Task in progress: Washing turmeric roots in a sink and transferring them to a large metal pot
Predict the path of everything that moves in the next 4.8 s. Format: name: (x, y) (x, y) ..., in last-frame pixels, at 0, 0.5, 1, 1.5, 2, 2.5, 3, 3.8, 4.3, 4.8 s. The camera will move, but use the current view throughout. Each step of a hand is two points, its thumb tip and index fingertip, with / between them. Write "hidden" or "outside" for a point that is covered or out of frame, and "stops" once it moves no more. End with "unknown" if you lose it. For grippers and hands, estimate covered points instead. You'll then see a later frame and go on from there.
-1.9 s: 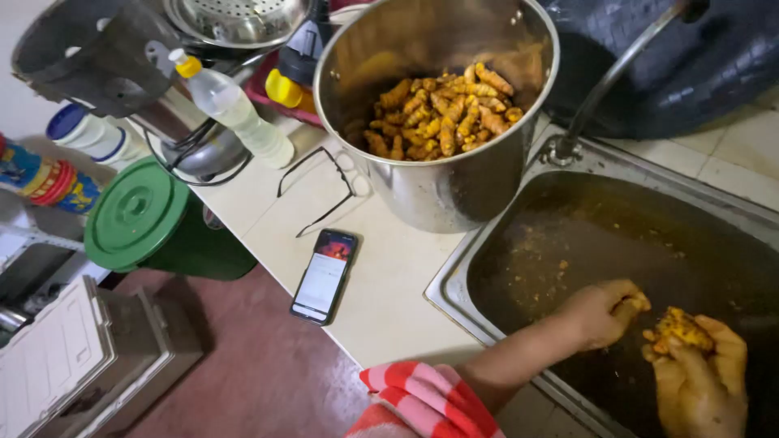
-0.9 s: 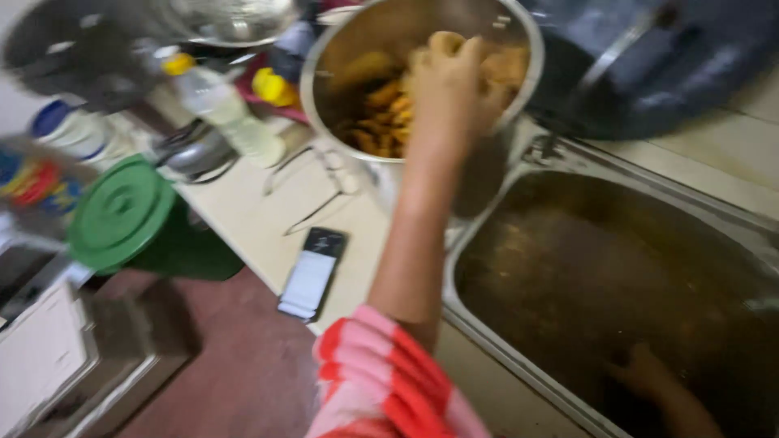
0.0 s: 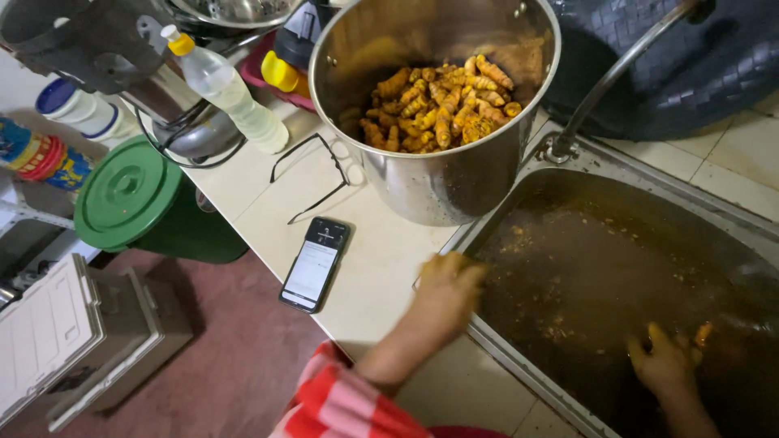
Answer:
left hand: (475, 290)/(483, 268) (270, 261)/(282, 237) (313, 257)/(332, 235) (301, 256)/(316, 231) (315, 242)/(326, 220) (504, 279)/(501, 259) (309, 263)/(320, 230) (317, 264)/(330, 235) (312, 263)/(325, 233) (311, 260)/(322, 226)
right hand: (626, 335)/(644, 327) (622, 332)/(636, 325) (621, 333)/(635, 327) (622, 334)/(633, 326) (621, 332)/(635, 323) (616, 360)/(633, 342) (609, 354)/(619, 341) (612, 356)/(627, 331) (610, 354)/(625, 331) (610, 353)/(630, 326)

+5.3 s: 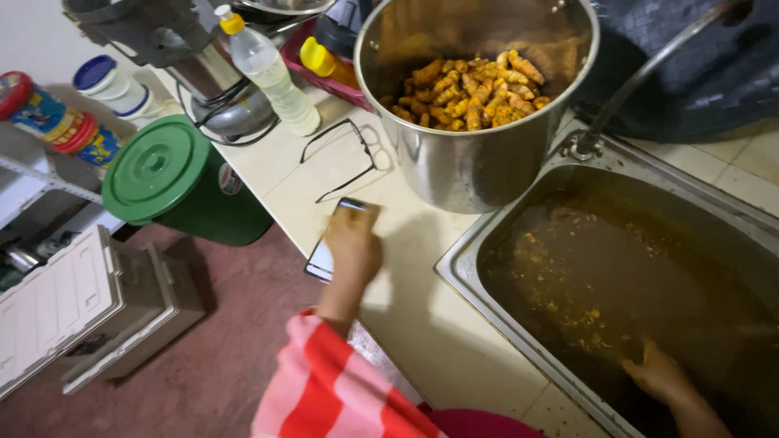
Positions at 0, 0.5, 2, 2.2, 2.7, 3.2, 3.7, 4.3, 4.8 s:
round dark-ringed turmeric root: hidden hidden (638, 324) (647, 330) (628, 331) hidden hidden (656, 329) (657, 327)
steel wool scrubber: hidden hidden hidden hidden (650, 289) hidden hidden (651, 312) (626, 281)
left hand: (364, 234)/(378, 207) (551, 272)/(562, 252) (591, 299)/(600, 266) (564, 290)/(597, 249) (671, 314)/(643, 276) (716, 356)/(692, 336) (662, 310)/(652, 302) (667, 325)/(653, 296) (683, 299)/(665, 294)
right hand: (621, 360)/(642, 336) (632, 345)/(651, 334) (659, 310)/(639, 308) (661, 312)/(637, 309) (663, 312)/(621, 305) (654, 320)/(641, 324) (657, 311)/(642, 313) (679, 304)/(655, 305) (675, 313)/(655, 316)

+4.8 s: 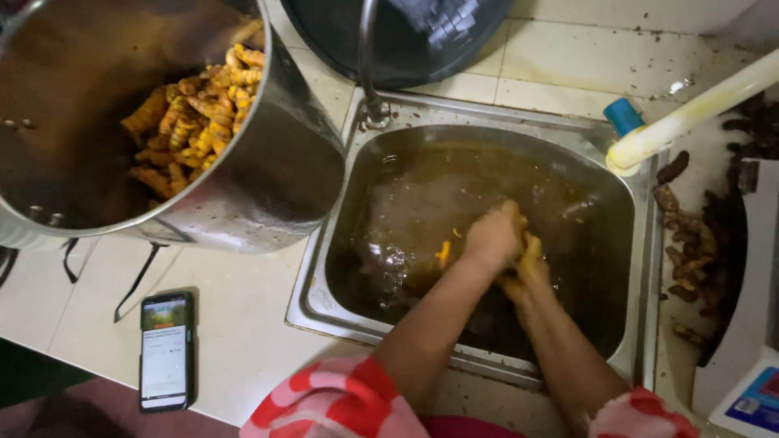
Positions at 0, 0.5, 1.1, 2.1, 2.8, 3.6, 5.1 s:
steel wool scrubber: (478, 224) (454, 207) hidden (463, 221) hidden hidden hidden
left hand: (523, 220)/(511, 221) (472, 236)/(442, 196) (527, 239)/(518, 232) (477, 237)/(452, 215) (546, 250)/(531, 248) (526, 245)/(522, 247) (507, 210)/(486, 198)
right hand: (528, 230)/(518, 236) (533, 232)/(518, 228) (522, 235)/(509, 241) (526, 225)/(509, 245) (520, 242)/(512, 253) (512, 238)/(509, 252) (527, 232)/(507, 246)

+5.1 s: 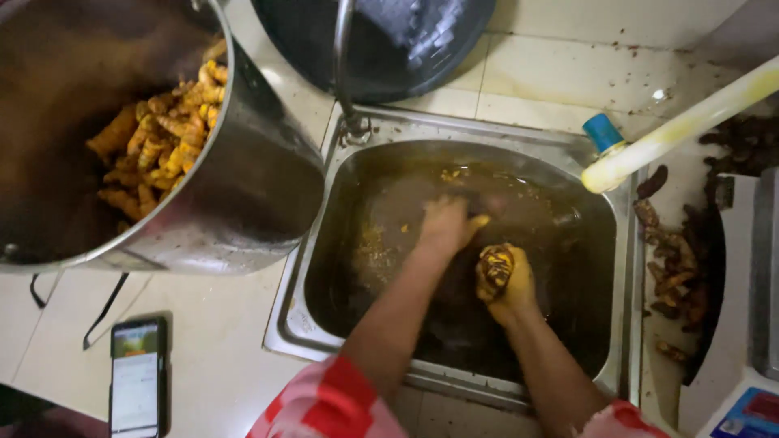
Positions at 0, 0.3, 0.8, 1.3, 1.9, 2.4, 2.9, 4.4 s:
round dark-ringed turmeric root: (497, 265) (499, 282) hidden hidden (510, 261) (518, 266) (514, 248) (511, 263)
steel wool scrubber: hidden (470, 265) hidden hidden hidden (511, 255) (502, 230) (501, 237)
left hand: (485, 219)/(464, 206) (483, 289)/(468, 257) (506, 252)/(495, 248) (511, 238)/(509, 242) (478, 230)/(468, 216) (521, 261)/(509, 252) (515, 232)/(499, 230) (510, 235)/(493, 236)
right hand: (504, 241)/(485, 256) (501, 263)/(498, 252) (497, 247)/(498, 257) (498, 240)/(493, 261) (520, 242)/(504, 249) (513, 228)/(495, 233) (521, 247)/(511, 251) (519, 241)/(511, 249)

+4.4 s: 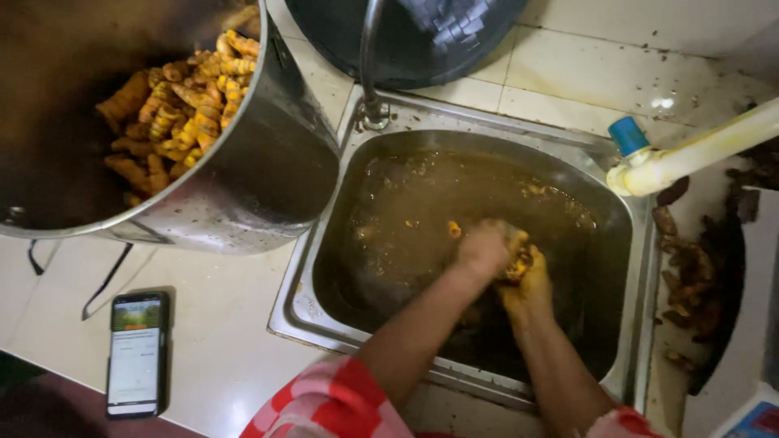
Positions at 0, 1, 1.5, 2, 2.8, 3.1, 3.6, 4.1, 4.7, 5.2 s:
steel wool scrubber: (510, 236) hidden hidden hidden hidden hidden hidden hidden (415, 250) hidden
handful of orange turmeric roots: hidden hidden hidden hidden hidden hidden hidden (454, 295) (474, 291) (488, 267)
left hand: (520, 235)/(501, 234) (491, 234)/(469, 226) (534, 265)/(525, 265) (508, 237)/(499, 235) (531, 261)/(519, 258) (499, 232)/(490, 228) (403, 239)/(390, 231) (437, 278)/(414, 270) (419, 224)/(421, 236) (413, 263)/(394, 242)
right hand: (527, 241)/(518, 249) (517, 245)/(508, 247) (513, 248)/(508, 253) (516, 245)/(517, 257) (499, 246)/(495, 248) (510, 243)/(505, 250) (537, 230)/(524, 228) (467, 261)/(468, 276) (494, 245)/(457, 263) (491, 258)/(499, 249)

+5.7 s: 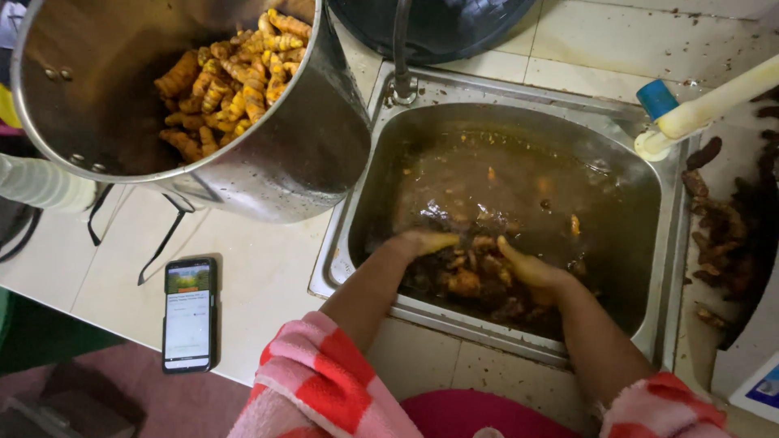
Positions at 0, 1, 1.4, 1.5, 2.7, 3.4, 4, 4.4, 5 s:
steel wool scrubber: hidden (453, 224) (511, 209) (503, 207) (514, 227) (498, 216) (477, 232) (480, 240) hidden
handful of orange turmeric roots: (477, 273) (506, 256) (520, 246) (514, 247) (522, 238) (521, 241) (501, 236) (511, 250) (254, 49)
left hand: (463, 243)/(440, 246) (480, 232)/(464, 235) (519, 213)/(509, 205) (512, 207)/(504, 203) (519, 225)/(505, 215) (506, 216)/(497, 208) (486, 232)/(487, 211) (483, 246)/(472, 223) (461, 235)/(453, 218)
right hand: (484, 235)/(482, 268) (506, 225)/(492, 237) (531, 206)/(505, 240) (529, 206)/(503, 242) (523, 221)/(515, 223) (527, 218)/(519, 232) (532, 210)/(491, 223) (519, 216)/(501, 218) (488, 81)/(466, 76)

